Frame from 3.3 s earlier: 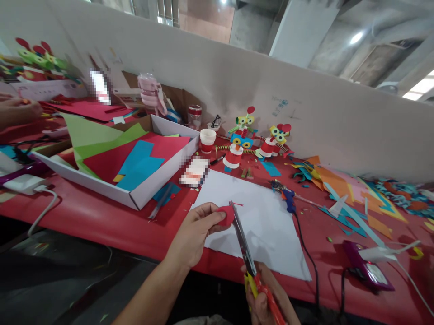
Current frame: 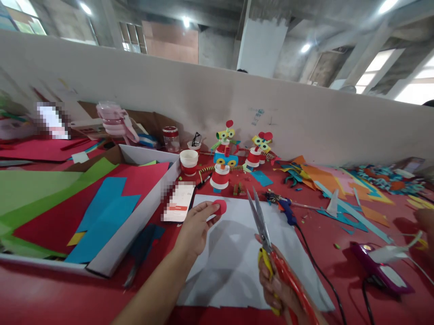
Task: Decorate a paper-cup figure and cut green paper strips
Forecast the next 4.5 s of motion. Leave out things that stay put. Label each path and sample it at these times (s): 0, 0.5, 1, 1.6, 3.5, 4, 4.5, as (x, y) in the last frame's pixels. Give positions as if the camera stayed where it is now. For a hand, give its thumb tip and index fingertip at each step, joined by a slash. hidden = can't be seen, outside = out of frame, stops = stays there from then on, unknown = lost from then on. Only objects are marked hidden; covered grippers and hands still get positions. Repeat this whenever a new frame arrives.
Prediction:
red and yellow handled scissors: (268, 247) (262, 272) (252, 310) (252, 309) hidden hidden outside
red paper circle: (220, 208) (224, 251) (227, 253) (226, 258) (220, 258) (218, 254) (220, 257)
left hand: (222, 204)/(216, 209) (224, 248)/(218, 256) (229, 249)/(224, 255) (228, 254)/(222, 263) (226, 255)/(221, 260) (222, 252)/(217, 257) (226, 255)/(218, 267)

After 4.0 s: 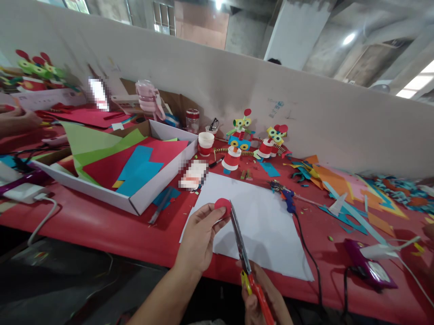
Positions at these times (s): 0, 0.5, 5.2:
left hand: (226, 207)/(221, 211) (229, 210)/(221, 217) (218, 205)/(212, 208)

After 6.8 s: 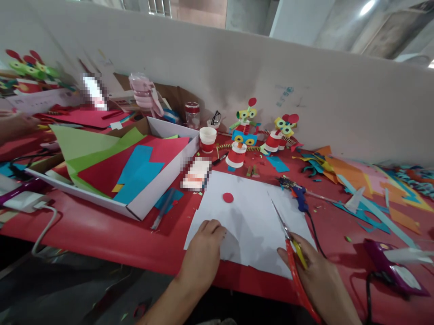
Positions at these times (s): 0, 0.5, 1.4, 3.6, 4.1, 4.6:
red and yellow handled scissors: (288, 236) (283, 222) stops
red paper circle: (228, 198) (228, 198) (229, 199) (240, 215) stops
blue hot glue gun: (296, 190) (296, 190) (296, 190) (298, 191) (297, 195) (298, 212)
right hand: (282, 246)/(286, 234) (285, 229)/(285, 220) (255, 213)/(253, 205) (294, 191)/(294, 191) (290, 216)/(294, 209) (296, 219)/(296, 234)

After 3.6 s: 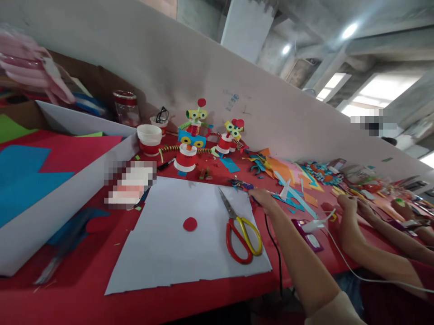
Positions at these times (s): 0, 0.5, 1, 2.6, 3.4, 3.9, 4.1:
red paper circle: (191, 224) (191, 224) (191, 224) (189, 217) (189, 217) (188, 217) (185, 216)
blue hot glue gun: (247, 188) (242, 193) (244, 209) (221, 215) (221, 212) (226, 201) (242, 186)
right hand: (243, 188)/(244, 187) (237, 215)/(242, 207) (242, 217)/(244, 230) (219, 224)/(222, 229) (219, 221)/(219, 222) (226, 208)/(231, 221) (239, 190)/(244, 199)

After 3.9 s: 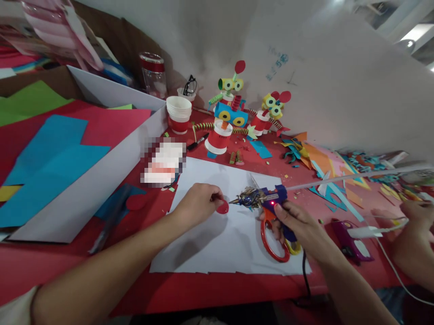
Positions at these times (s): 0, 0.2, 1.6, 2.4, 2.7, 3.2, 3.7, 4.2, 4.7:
red paper circle: (222, 207) (221, 206) (232, 190) (243, 118) (247, 90) (242, 91) (239, 94) (238, 91) (238, 89)
blue hot glue gun: (271, 197) (290, 181) stops
left hand: (219, 202)/(223, 205) (220, 201)/(222, 203) (221, 174)/(216, 176) (237, 121)/(234, 101) (236, 124)/(234, 106) (234, 120)/(235, 111) (231, 119)/(235, 109) stops
right hand: (272, 206)/(273, 220) (286, 186)/(288, 196) (232, 183)/(230, 180) (262, 81)/(262, 80) (246, 89)/(250, 86) (245, 91)/(246, 88) (244, 92)/(244, 85) (240, 97)/(240, 83) (243, 88)/(246, 75)

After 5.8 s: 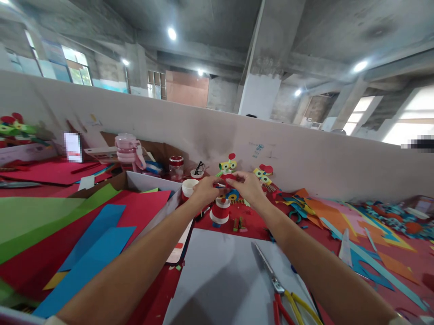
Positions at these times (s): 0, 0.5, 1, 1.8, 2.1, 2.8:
left hand: (228, 192)/(227, 186) (226, 189)/(226, 187) (229, 188)/(226, 186) (222, 190)/(220, 178) (205, 252)/(196, 242) (224, 238)/(219, 230)
right hand: (226, 180)/(226, 181) (225, 180)/(223, 182) (247, 171)/(241, 174) (224, 219)/(232, 206) (230, 223)/(239, 212) (243, 233)/(233, 244)

